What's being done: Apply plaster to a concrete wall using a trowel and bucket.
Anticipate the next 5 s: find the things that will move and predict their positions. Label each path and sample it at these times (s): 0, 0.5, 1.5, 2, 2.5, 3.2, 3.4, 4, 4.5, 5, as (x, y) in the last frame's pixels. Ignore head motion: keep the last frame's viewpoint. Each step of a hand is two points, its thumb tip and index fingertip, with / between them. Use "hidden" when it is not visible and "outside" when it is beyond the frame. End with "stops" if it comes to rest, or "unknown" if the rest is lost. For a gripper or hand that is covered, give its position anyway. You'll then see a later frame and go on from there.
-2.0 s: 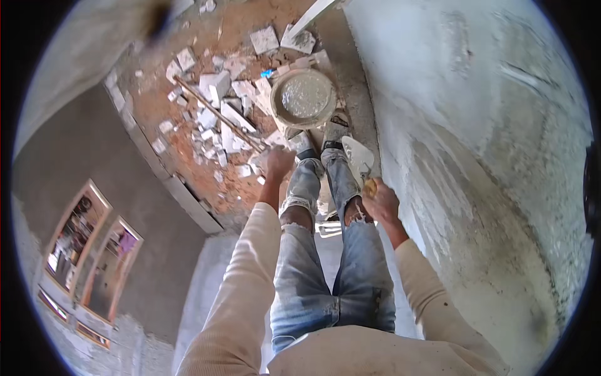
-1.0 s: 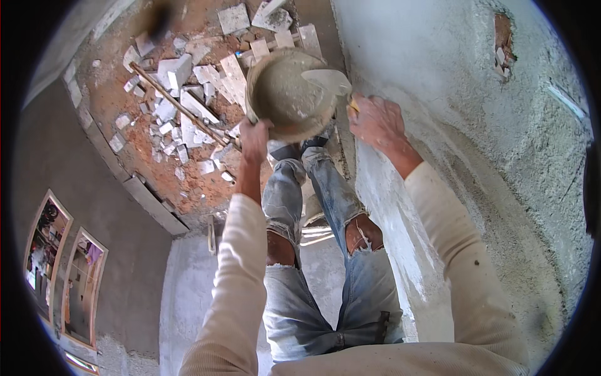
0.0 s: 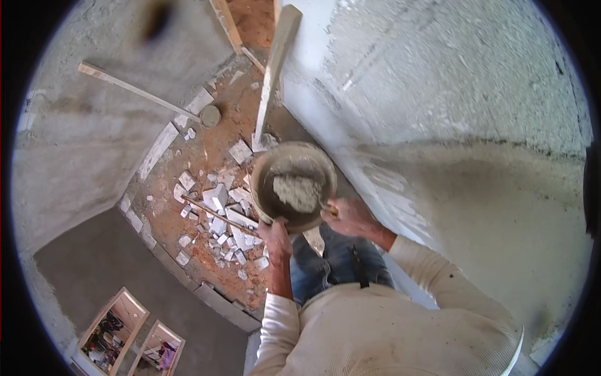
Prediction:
mortar-coated plastic bucket: (294, 186) (268, 197) (289, 185) (261, 209) (276, 194) (254, 208) (254, 206) (266, 186) (237, 222) (257, 197)
wooden-handled trowel: (302, 195) (299, 149) (297, 194) (387, 94) (292, 195) (383, 52) (359, 77) (272, 185) (324, 89) (292, 167)
left hand: (285, 218)/(280, 206) (262, 225)/(255, 217) (274, 215)/(273, 202) (251, 234)/(247, 221) (261, 217)/(258, 210) (244, 235)/(239, 221) (243, 229)/(240, 217) (256, 214)/(252, 197) (231, 248)/(224, 236) (250, 221)/(248, 211)
right hand: (325, 211)/(331, 207) (323, 169)/(335, 160) (313, 202)/(315, 194) (382, 103)/(380, 108) (314, 195)/(317, 190) (419, 79)/(413, 85) (406, 107)/(408, 110) (301, 203)/(308, 193) (334, 99)/(337, 106) (321, 185)/(321, 177)

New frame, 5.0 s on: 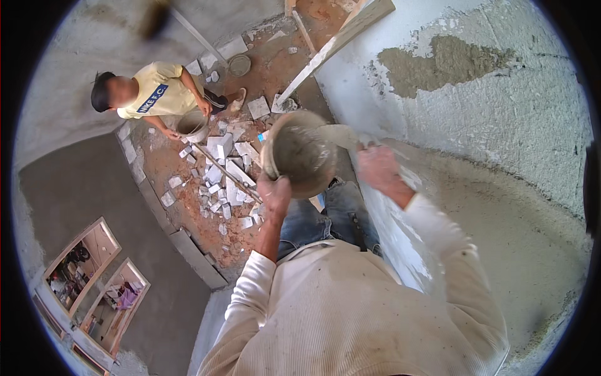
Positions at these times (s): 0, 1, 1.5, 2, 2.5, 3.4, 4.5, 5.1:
mortar-coated plastic bucket: (299, 154) (284, 162) (329, 145) (290, 159) (325, 139) (279, 153) (400, 187) (382, 205)
wooden-handled trowel: (338, 137) (407, 82) (321, 155) (501, 69) (338, 143) (338, 144) (391, 186) (375, 205)
left hand: (282, 176)/(281, 166) (269, 185)/(268, 174) (301, 170)/(302, 156) (271, 182)/(270, 170) (301, 159)/(294, 136) (261, 174)/(256, 158) (380, 193)/(383, 181) (365, 206)/(373, 187)
right hand: (361, 161)/(361, 155) (432, 112)/(430, 112) (344, 177)/(348, 171) (505, 69)/(494, 69) (369, 157)/(371, 149) (358, 164)/(362, 165) (396, 208)/(396, 203) (376, 226)/(378, 225)

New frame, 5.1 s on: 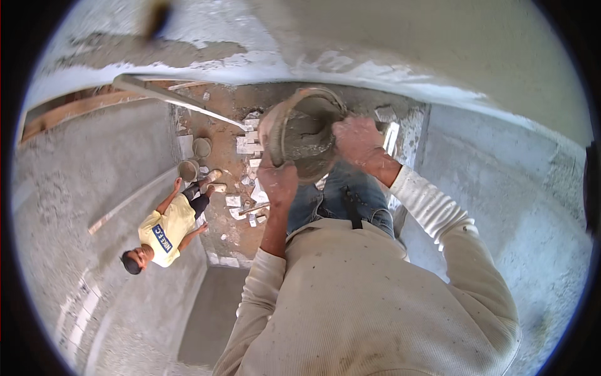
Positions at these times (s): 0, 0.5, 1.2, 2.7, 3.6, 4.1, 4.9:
mortar-coated plastic bucket: (303, 135) (253, 143) (253, 186) (257, 206) (267, 190) (250, 204) (264, 147)
wooden-handled trowel: (311, 134) (256, 147) (268, 85) (286, 66) (299, 51) (265, 156) (268, 144)
left hand: (286, 161)/(274, 138) (249, 178)/(239, 165) (252, 214)/(248, 207) (264, 229)/(255, 223) (271, 216)/(263, 210) (258, 228)/(247, 224) (260, 176)/(241, 162)
right hand: (338, 145)/(340, 141) (286, 154)/(292, 144) (301, 87)/(300, 84) (312, 74)/(312, 74) (320, 61)/(325, 57) (295, 133)/(300, 131) (295, 132)/(292, 125)

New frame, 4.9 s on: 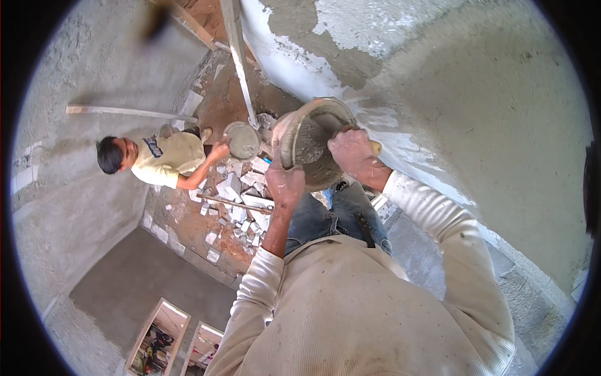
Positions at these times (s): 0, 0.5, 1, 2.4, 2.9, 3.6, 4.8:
mortar-coated plastic bucket: (315, 143) (346, 134) (279, 171) (336, 112) (312, 125) (317, 110) (244, 161)
wooden-handled trowel: (317, 143) (334, 149) (326, 134) (329, 121) (308, 123) (325, 116) (332, 77)
left hand: (295, 164)/(285, 142) (324, 159)/(319, 138) (273, 199)/(261, 186) (302, 125)/(305, 105) (285, 140)/(284, 121) (294, 139)/(288, 109) (234, 189)/(226, 176)
right hand: (347, 147)/(347, 141) (355, 161)/(359, 156) (368, 139)/(367, 141) (340, 144)/(342, 136) (323, 145)/(322, 143) (351, 124)/(354, 113) (370, 99)/(363, 99)

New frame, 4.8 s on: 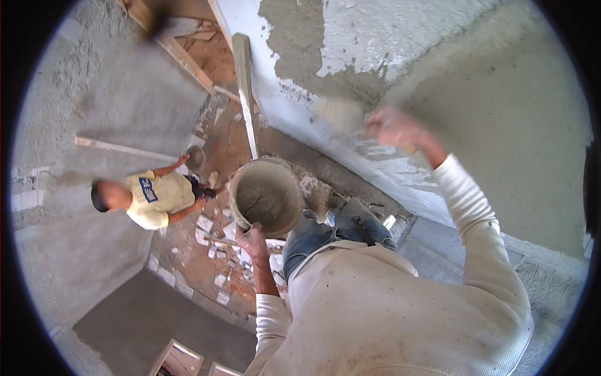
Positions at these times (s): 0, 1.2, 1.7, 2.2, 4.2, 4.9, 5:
mortar-coated plastic bucket: (266, 196) (319, 145) (251, 212) (270, 234) (302, 178) (342, 118) (345, 116)
wooden-handled trowel: (343, 116) (310, 163) (271, 152) (313, 124) (314, 186) (331, 133) (344, 99)
left hand: (258, 223)/(249, 211) (298, 167)/(290, 148) (251, 232)/(241, 227) (266, 252)/(258, 247) (286, 202)/(281, 189) (310, 140)/(306, 111) (315, 138)/(309, 109)
right hand: (375, 131)/(370, 132) (330, 175)/(330, 176) (299, 148)/(306, 150) (324, 130)/(327, 134) (352, 191)/(352, 190) (364, 145)/(362, 143) (365, 139)/(364, 136)

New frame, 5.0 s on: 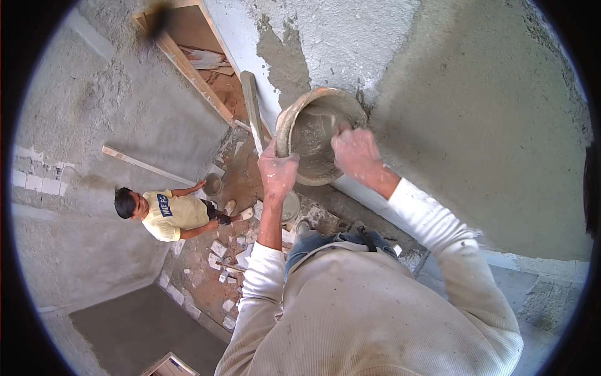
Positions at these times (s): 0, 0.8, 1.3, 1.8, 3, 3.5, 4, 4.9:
mortar-coated plastic bucket: (320, 135) (313, 126) (324, 144) (269, 197) (267, 200) (227, 223) (200, 209) hidden
wooden-handled trowel: (322, 122) (328, 132) (310, 157) (315, 153) hidden (403, 241) (392, 260) (404, 238)
left hand: (294, 155)/(290, 131) (289, 157)/(282, 130) (293, 173)/(287, 151) (258, 222)/(251, 216) (262, 215)/(258, 216) (236, 238)/(233, 238) (202, 229)/(197, 225) (271, 197)/(264, 189)
right hand: (342, 156)/(343, 154) (349, 136)/(352, 130) (329, 164)/(329, 171) (339, 171)/(346, 169) (428, 247)/(432, 248) (411, 251)/(414, 257) (398, 270)/(401, 276) (406, 246)/(410, 250)

